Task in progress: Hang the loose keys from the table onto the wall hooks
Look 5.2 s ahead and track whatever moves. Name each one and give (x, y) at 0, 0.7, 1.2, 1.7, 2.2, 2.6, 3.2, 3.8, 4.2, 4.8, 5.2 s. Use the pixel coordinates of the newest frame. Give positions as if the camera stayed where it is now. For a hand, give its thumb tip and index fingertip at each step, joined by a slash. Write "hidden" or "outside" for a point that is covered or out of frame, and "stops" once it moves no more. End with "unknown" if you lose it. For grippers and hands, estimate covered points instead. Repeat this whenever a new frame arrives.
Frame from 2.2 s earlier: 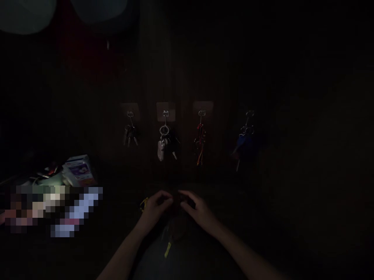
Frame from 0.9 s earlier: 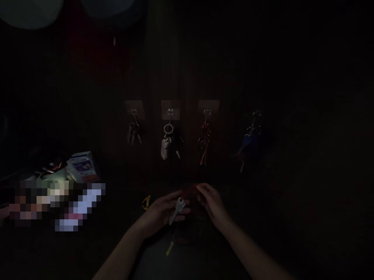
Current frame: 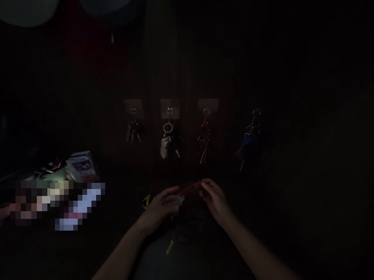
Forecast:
silver key on red cord: (185, 194) (189, 195) (206, 153) (205, 133) (204, 138) stops
blue key on yellow cord: (146, 202) (146, 202) (146, 202) (146, 202) (146, 202) (146, 202) (146, 202) (146, 202) (152, 198) (161, 191) (180, 194)
left hand: (180, 208)/(179, 189) (181, 205)/(179, 191) (179, 202)/(179, 194) (179, 203)/(180, 195) (180, 204)/(180, 196) (179, 203)/(179, 197) (179, 206)/(181, 201) (185, 224)/(189, 216) (155, 194)/(156, 187) (160, 185)/(161, 184) (176, 203)/(179, 185)
right hand: (201, 183)/(201, 184) (201, 176)/(201, 179) (207, 143)/(206, 145) (207, 117)/(207, 123) (209, 127)/(209, 123) (208, 153)/(210, 143) (199, 193)/(195, 192) (193, 217)/(193, 214) (194, 215)/(193, 213) (192, 205)/(190, 207) (185, 201)/(185, 196)

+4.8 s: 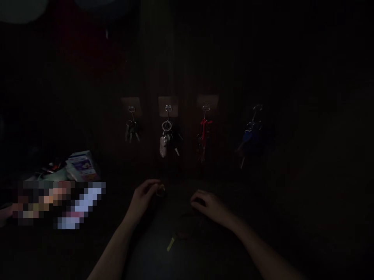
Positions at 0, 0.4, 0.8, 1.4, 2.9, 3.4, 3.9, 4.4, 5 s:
blue key on yellow cord: (161, 190) (180, 192) (184, 196) (186, 194) (190, 189) (199, 157) (204, 130) (204, 133) (203, 136)
left hand: (159, 184)/(161, 182) (176, 201)/(179, 184) (175, 194)/(177, 187) (178, 198)/(188, 197) (179, 205)/(179, 191) (177, 199)/(177, 191) (177, 200)/(178, 193) (178, 203)/(179, 194) (173, 194)/(173, 189)
right hand: (192, 203)/(190, 205) (185, 199)/(185, 195) (189, 195)/(187, 196) (198, 182)/(196, 185) (201, 177)/(200, 179) (200, 148)/(199, 151) (205, 115)/(205, 118) (206, 118)/(207, 119) (202, 126)/(203, 122)

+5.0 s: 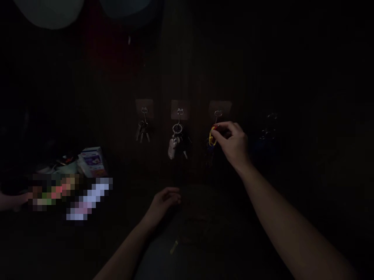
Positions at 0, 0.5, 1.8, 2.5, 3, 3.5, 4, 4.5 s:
brass key on brown cord: (188, 235) (188, 235) (188, 235) (189, 218) (193, 210) (190, 212) (185, 208) (190, 202)
left hand: (179, 196)/(179, 191) (168, 192)/(170, 190) (171, 198)/(175, 196) (186, 217)/(189, 210) (186, 210)/(188, 199) (186, 209)/(188, 204) (181, 202)/(180, 204) (176, 197)/(179, 195)
right hand: (213, 130)/(214, 127) (214, 153)/(214, 139) (194, 209)/(192, 213) (207, 211)/(205, 208) (199, 203)/(197, 196) (192, 205)/(193, 202) (188, 209)/(189, 204) (193, 194)/(192, 195)

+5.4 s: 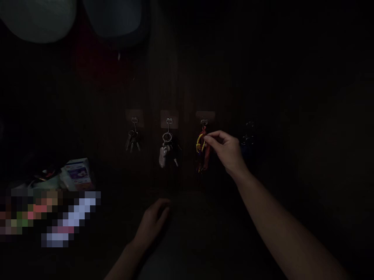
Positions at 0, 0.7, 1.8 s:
left hand: (168, 208)/(171, 203) (168, 211)/(172, 205) (170, 213)/(175, 212)
right hand: (205, 137)/(205, 139) (204, 132)/(207, 133) (202, 159)/(207, 147)

